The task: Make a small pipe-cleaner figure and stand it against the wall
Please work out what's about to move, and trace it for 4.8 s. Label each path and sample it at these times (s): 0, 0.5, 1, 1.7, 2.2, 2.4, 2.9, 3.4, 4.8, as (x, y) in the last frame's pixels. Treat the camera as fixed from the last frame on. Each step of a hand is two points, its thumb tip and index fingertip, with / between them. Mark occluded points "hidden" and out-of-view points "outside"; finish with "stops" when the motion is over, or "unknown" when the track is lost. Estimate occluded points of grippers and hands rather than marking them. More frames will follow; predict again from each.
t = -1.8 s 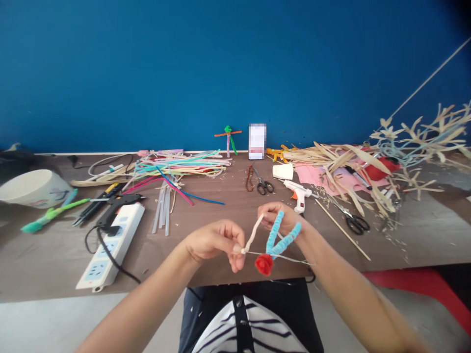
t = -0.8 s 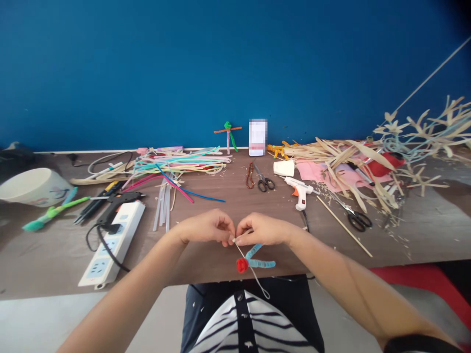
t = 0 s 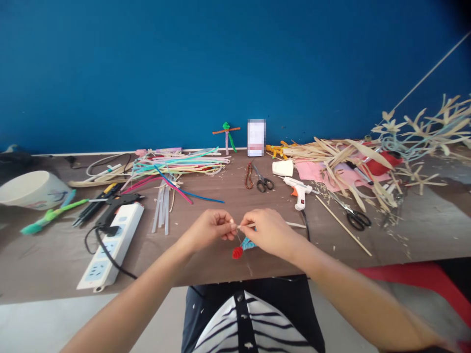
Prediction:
pipe-cleaner figure with red head and blue legs: (243, 247) (252, 221) (243, 227) (247, 246) (251, 245) (251, 241) (255, 222) (240, 233) (244, 242)
cream pipe cleaner: (249, 227) (288, 260) (235, 221) (256, 214) (246, 220) (246, 222) (239, 220) (267, 249) (248, 223)
left hand: (239, 226)/(234, 229) (237, 210)/(234, 215) (229, 212)/(227, 216) (240, 221)/(235, 228) (244, 219)/(241, 224) (245, 217)/(239, 221) (238, 210)/(234, 214) (232, 213)/(227, 215) (240, 215)/(235, 219)
right hand: (244, 227)/(243, 232) (244, 248)/(234, 227) (250, 227)/(246, 228) (268, 211)/(265, 212) (245, 227)/(243, 224) (248, 221)/(249, 224) (254, 251)/(240, 229) (250, 232)/(245, 237) (243, 221)/(245, 227)

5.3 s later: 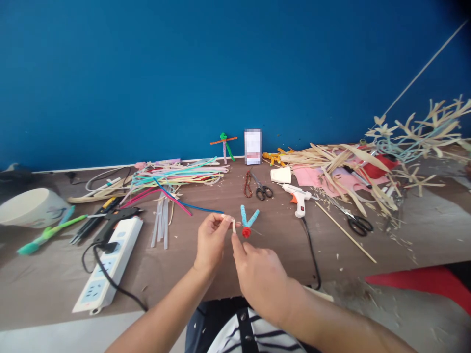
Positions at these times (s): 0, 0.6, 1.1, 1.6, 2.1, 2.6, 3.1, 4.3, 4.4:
pipe-cleaner figure with red head and blue legs: (247, 227) (244, 237) (246, 235) (247, 226) (250, 225) (248, 204) (245, 204) (249, 226) (248, 225)
cream pipe cleaner: (235, 228) (249, 221) (276, 239) (243, 212) (246, 211) (292, 222) (244, 213) (245, 205) (244, 205)
left hand: (232, 217)/(228, 220) (236, 217)/(230, 219) (244, 211)/(241, 212) (247, 207)/(242, 207) (249, 206)/(241, 206) (247, 197)/(241, 199) (235, 194)/(233, 197) (249, 203)/(243, 203) (249, 200)/(243, 201)
right hand: (245, 260)/(233, 235) (249, 220)/(249, 219) (247, 224)/(245, 223) (245, 216)/(247, 217) (249, 210)/(250, 212) (254, 216)/(249, 211) (252, 223)/(241, 223) (244, 214)/(248, 215) (244, 212)/(249, 215)

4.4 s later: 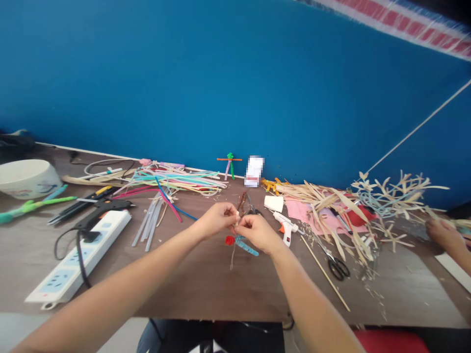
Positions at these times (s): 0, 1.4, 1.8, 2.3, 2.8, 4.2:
pipe-cleaner figure with red head and blue legs: (238, 242) (235, 234) (234, 238) (233, 233) (233, 240) (231, 235)
cream pipe cleaner: (238, 223) (245, 221) (247, 228) (248, 234) (248, 240) (247, 232)
left hand: (244, 219)/(238, 218) (237, 226)/(241, 226) (240, 234)/(243, 234) (226, 228)/(235, 224) (243, 235)/(241, 238) (243, 232)/(240, 234)
right hand: (236, 229)/(240, 233) (252, 232)/(246, 229) (249, 229)/(247, 231) (249, 231)/(246, 234) (248, 235)/(246, 239) (247, 225)/(246, 228)

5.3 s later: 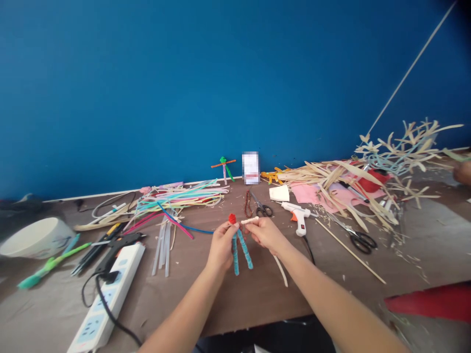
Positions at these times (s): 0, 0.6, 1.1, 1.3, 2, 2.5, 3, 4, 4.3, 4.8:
cream pipe cleaner: (252, 222) (250, 227) (258, 230) (257, 233) (248, 232) (252, 231) (254, 224) (254, 228) (257, 232) (254, 227)
left hand: (240, 223)/(241, 225) (244, 227)/(244, 229) (245, 228)/(245, 230) (242, 226)/(244, 226) (239, 223)/(239, 222) (244, 232)/(247, 229) (240, 228)/(240, 224) (241, 233)/(241, 227) (241, 233)/(241, 227) (237, 221)/(236, 219)
right hand: (245, 224)/(246, 233) (252, 227)/(252, 232) (246, 222)/(251, 229) (247, 220)/(251, 229) (245, 235)/(246, 240) (249, 220)/(247, 223) (242, 227)/(245, 235) (246, 222)/(250, 227) (243, 225)/(247, 235) (240, 230)/(243, 245)

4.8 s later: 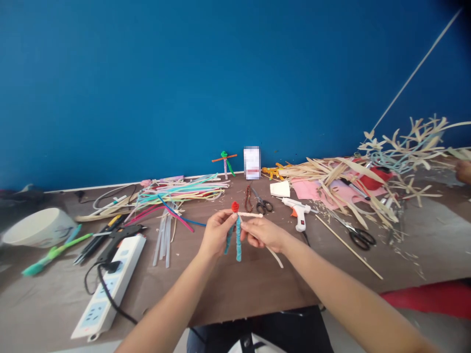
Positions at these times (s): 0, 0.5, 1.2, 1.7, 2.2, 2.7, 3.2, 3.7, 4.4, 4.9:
pipe-cleaner figure with red head and blue legs: (236, 223) (240, 232) (246, 241) (243, 227) (253, 243) (254, 262) (246, 237) (243, 234) (244, 239) (238, 237)
cream pipe cleaner: (254, 222) (250, 226) (257, 247) (251, 237) (255, 256) (255, 266) (248, 245) (247, 247) (245, 249) (249, 239)
left hand: (238, 215)/(237, 213) (245, 226)/(247, 228) (248, 239)/(249, 239) (241, 227)/(242, 228) (253, 245)/(259, 243) (257, 263)/(261, 264) (245, 239)/(249, 236) (245, 236)/(246, 236) (244, 235)/(246, 235) (243, 228)/(242, 233)
right hand: (240, 224)/(243, 239) (252, 224)/(254, 228) (249, 225)/(254, 228) (252, 230)/(258, 237) (256, 232)/(255, 229) (257, 236)/(257, 233) (264, 230)/(266, 232) (260, 232)/(256, 233) (257, 232)/(253, 234) (247, 225)/(248, 226)

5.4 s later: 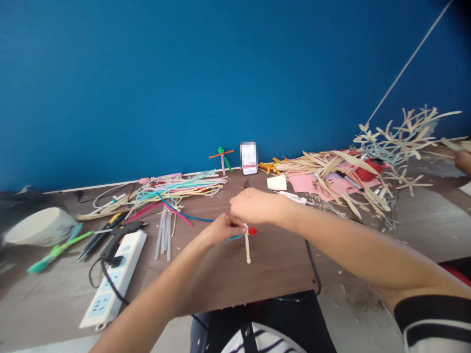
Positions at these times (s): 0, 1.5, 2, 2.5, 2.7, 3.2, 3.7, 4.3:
pipe-cleaner figure with red head and blue legs: (244, 233) (244, 227) (239, 229) (237, 209) (237, 207) (236, 212) stops
cream pipe cleaner: (247, 243) (243, 236) (238, 237) (238, 218) (240, 214) stops
left hand: (248, 231)/(247, 234) (244, 225)/(248, 224) (236, 221)/(235, 214) (242, 212)/(243, 213) (247, 209)/(245, 211) (244, 212)/(243, 217) (242, 213)/(242, 214) (240, 215)/(243, 216)
right hand: (243, 214)/(241, 217) (247, 221)/(241, 223) (240, 222)/(241, 224) (244, 207)/(245, 209) (245, 207)/(246, 209) (244, 212)/(244, 215) stops

